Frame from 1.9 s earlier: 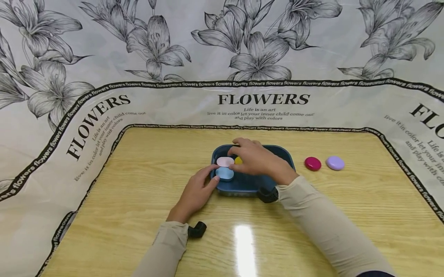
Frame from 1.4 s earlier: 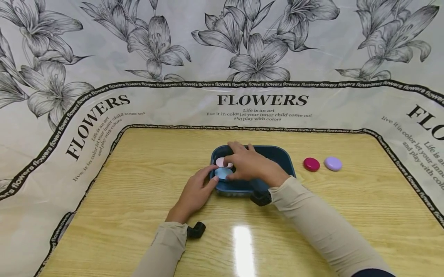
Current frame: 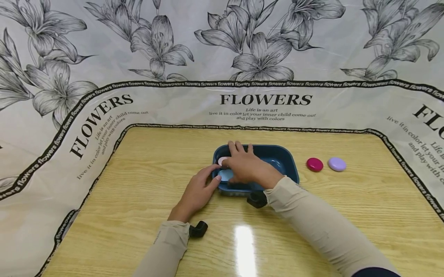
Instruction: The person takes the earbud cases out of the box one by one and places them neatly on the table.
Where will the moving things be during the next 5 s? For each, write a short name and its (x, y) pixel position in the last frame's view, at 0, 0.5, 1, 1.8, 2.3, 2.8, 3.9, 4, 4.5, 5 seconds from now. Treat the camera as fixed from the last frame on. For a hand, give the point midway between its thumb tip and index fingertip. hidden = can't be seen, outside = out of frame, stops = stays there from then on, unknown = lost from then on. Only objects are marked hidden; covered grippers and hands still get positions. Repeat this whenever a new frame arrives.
light blue earbud case: (227, 175) (229, 175) (233, 169) (246, 161) (253, 159) (257, 158) (271, 157) (274, 157) (288, 155) (307, 156)
right hand: (231, 173) (235, 174) (240, 170) (253, 162) (259, 160) (264, 159) (279, 159) (281, 159) (295, 156) (313, 159)

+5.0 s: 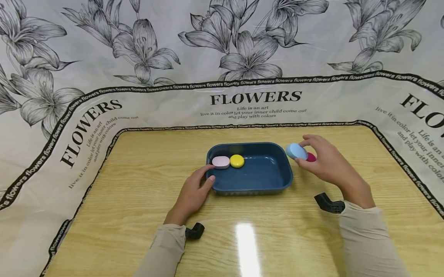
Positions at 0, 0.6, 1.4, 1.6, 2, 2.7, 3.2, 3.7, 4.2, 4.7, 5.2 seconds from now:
light blue earbud case: (297, 152) (308, 162) (311, 173) (311, 174) (312, 175) stops
right hand: (304, 155) (316, 160) (318, 172) (318, 173) (319, 174) (316, 166) (301, 154) (284, 148) (260, 149) (243, 152) (232, 156)

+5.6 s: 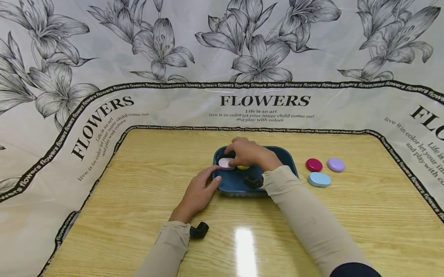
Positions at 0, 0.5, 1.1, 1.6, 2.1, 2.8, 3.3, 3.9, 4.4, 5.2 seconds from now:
pale pink earbud case: (227, 163) (227, 164) (227, 163) (230, 162) (236, 157) (245, 153) (256, 151) (273, 150) (285, 153) (310, 164)
right hand: (233, 159) (232, 164) (234, 165) (235, 163) (241, 157) (250, 154) (262, 153) (278, 152) (291, 154) (315, 164)

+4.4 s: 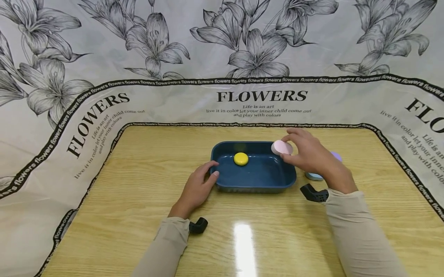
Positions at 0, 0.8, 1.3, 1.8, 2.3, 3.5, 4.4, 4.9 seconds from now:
pale pink earbud case: (282, 148) (307, 159) (321, 162) (337, 169) (342, 173) stops
right hand: (288, 149) (312, 159) (326, 163) (341, 169) (345, 173) (345, 173) (313, 149) (277, 146)

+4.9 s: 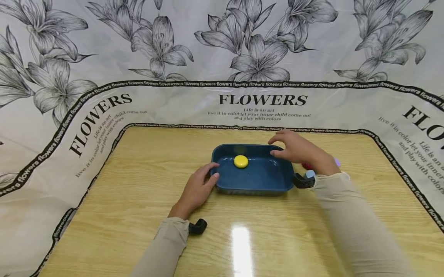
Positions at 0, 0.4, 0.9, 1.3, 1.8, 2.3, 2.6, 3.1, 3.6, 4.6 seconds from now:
yellow earbud case: (241, 162) (241, 162) (241, 162) (240, 161) (240, 163) (240, 164) (241, 161) (246, 155) (252, 151) (272, 153)
right hand: (276, 149) (257, 153) (248, 160) (247, 163) (246, 165) (246, 164) (247, 162) (253, 156) (259, 153) (278, 156)

